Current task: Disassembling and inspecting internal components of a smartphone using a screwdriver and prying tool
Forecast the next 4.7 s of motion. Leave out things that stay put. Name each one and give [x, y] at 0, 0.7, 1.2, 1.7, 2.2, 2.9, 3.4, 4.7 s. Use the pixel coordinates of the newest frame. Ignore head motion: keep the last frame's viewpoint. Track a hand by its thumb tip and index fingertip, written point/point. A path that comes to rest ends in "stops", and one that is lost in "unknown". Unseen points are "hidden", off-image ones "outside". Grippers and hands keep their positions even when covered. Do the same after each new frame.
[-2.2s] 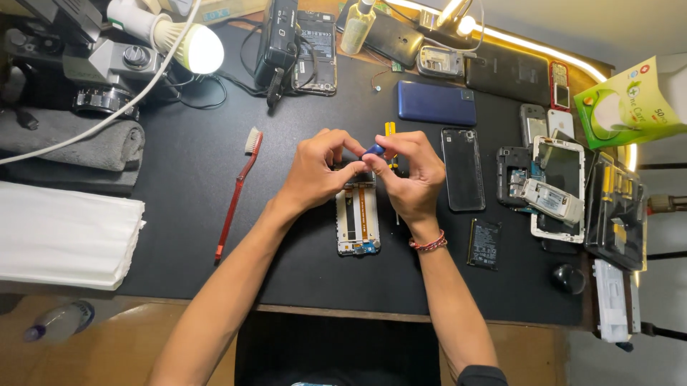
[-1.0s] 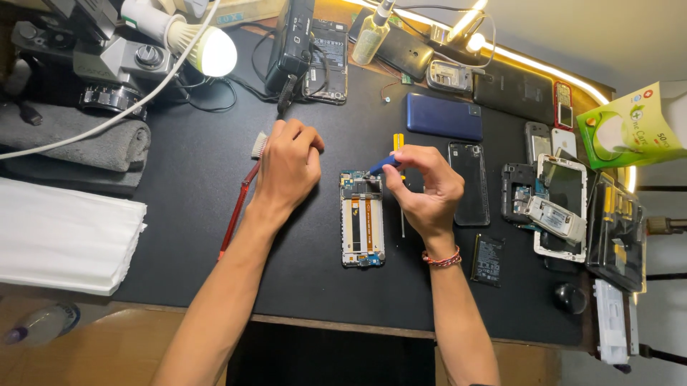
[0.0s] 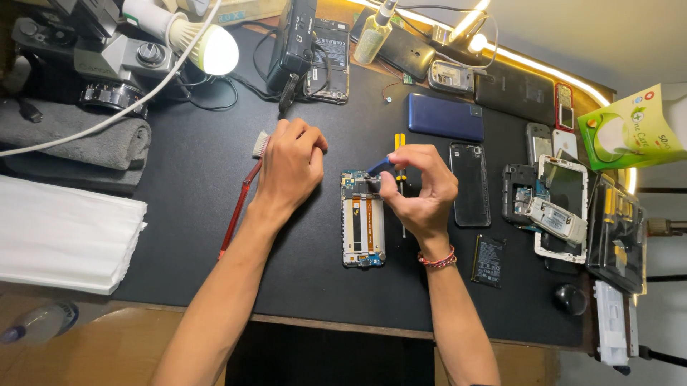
blue-handled small screwdriver: [381, 166] [398, 154] [395, 156] [371, 161] [330, 154] [335, 158] [337, 159] [420, 227]
left hand: [312, 147]/[320, 152] [316, 148]/[322, 153] [358, 172]/[361, 167] [364, 149]/[363, 146] [342, 143]/[334, 151] [345, 148]/[337, 154] [349, 149]/[342, 155] [411, 208]/[406, 212]
right hand: [380, 166]/[391, 157] [401, 155]/[417, 138] [402, 155]/[420, 142] [374, 173]/[389, 165] [370, 172]/[369, 171] [369, 170]/[370, 172] [380, 166]/[379, 169] [488, 194]/[489, 200]

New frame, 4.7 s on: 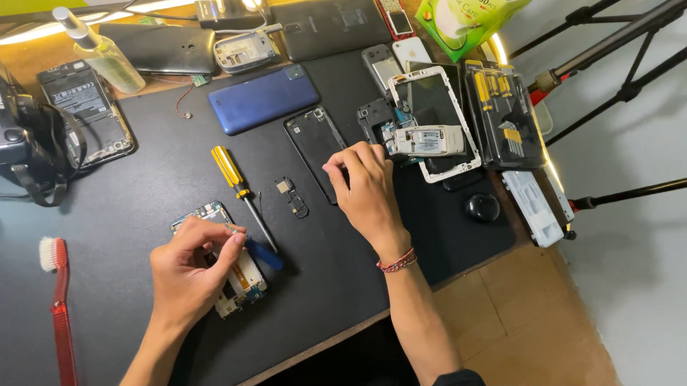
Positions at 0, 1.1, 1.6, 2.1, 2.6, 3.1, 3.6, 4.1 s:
blue-handled small screwdriver: [259, 251] [322, 198] [210, 225] [208, 215] [213, 227] stops
left hand: [240, 237]/[236, 244] [306, 181]/[301, 182] [186, 221]/[187, 219] [165, 240]/[150, 208] [181, 262]/[147, 192] [178, 260]/[137, 187] [182, 259]/[153, 202] [182, 258]/[152, 233]
right hand: [328, 168]/[333, 172] [332, 163]/[325, 163] [206, 231]/[200, 217] [206, 222]/[198, 198] [201, 244]/[180, 214] [194, 247]/[172, 219] [196, 248]/[175, 220] [215, 238]/[194, 210]

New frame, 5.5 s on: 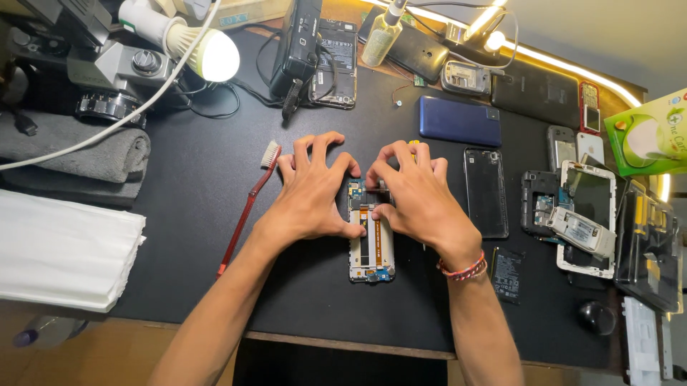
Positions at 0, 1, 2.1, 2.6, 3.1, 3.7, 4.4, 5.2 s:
left hand: [359, 234]/[350, 180] [357, 233]/[350, 164] stops
right hand: [378, 216]/[381, 192] [379, 214]/[376, 185] [373, 217]/[364, 184] [361, 214]/[364, 192] [355, 219]/[364, 188] [356, 212]/[364, 189] [358, 215]/[364, 188] [361, 217]/[362, 180]

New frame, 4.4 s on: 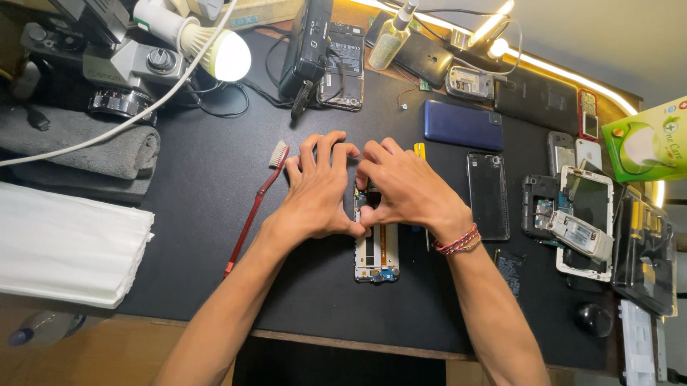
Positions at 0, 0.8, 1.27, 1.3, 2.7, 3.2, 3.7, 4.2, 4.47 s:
left hand: [358, 228]/[353, 162] [360, 232]/[355, 161] [361, 233]/[355, 160] [361, 234]/[355, 160] [363, 234]/[355, 161] [362, 234]/[354, 163] [363, 235]/[354, 163] [363, 234]/[354, 163] [366, 236]/[365, 182]
right hand: [365, 215]/[371, 189] [368, 217]/[370, 180] [368, 218]/[370, 182] [367, 218]/[370, 182] [364, 217]/[370, 185] [363, 217]/[372, 180] [363, 220]/[367, 182] [365, 211]/[377, 174] [428, 182]/[439, 173]

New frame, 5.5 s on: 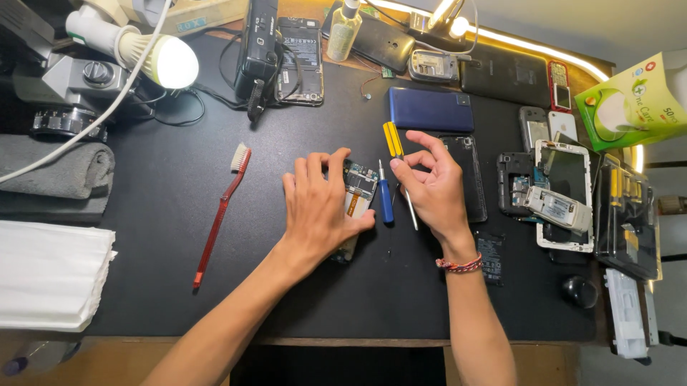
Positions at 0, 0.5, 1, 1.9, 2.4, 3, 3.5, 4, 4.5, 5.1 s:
opened smartphone with exposed circuit board: [352, 210] [350, 199] [340, 199] [353, 204] [350, 213] [339, 222] [338, 218] [336, 215] stops
yellow-handled screwdriver: [400, 164] [426, 148] [480, 172] [482, 198] [480, 202] [474, 184] [463, 173] [406, 218] [382, 219] [373, 222]
left hand: [364, 215]/[345, 154] [361, 231]/[351, 155] [366, 194]/[350, 140] [382, 199]/[373, 179] [380, 209]/[368, 191] [371, 224]/[364, 204] [369, 216]/[359, 196] [362, 200]/[348, 187] stops
right hand: [396, 163]/[408, 135] [437, 145]/[411, 138] [469, 148]/[424, 165] [424, 177]/[415, 169] [417, 182]/[409, 176] [406, 188]/[399, 193] [408, 178]/[399, 181] [374, 176]/[374, 167] [370, 173]/[368, 174] [369, 174]/[367, 181]

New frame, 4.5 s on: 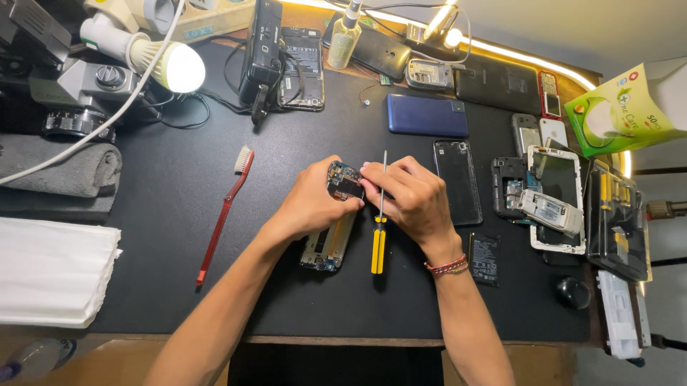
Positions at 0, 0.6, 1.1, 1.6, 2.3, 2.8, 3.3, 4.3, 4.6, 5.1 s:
opened smartphone with exposed circuit board: [334, 217] [333, 217] [332, 219] [332, 218] [378, 225] [457, 236] [448, 237] stops
yellow-handled screwdriver: [380, 220] [371, 222] [374, 221] [382, 222] [419, 227] [495, 235] [486, 236] [482, 236] [491, 242] [487, 239]
left hand: [359, 202]/[344, 190] [357, 201]/[344, 191] [356, 204]/[346, 192] [356, 205]/[348, 191] [412, 210]/[397, 197] [483, 224]/[467, 212] [474, 221]/[462, 211] stops
right hand: [368, 175]/[366, 176] [368, 176]/[365, 183] [371, 177]/[366, 183] [371, 179]/[365, 181] [420, 182]/[417, 186] [493, 195]/[493, 198] stops

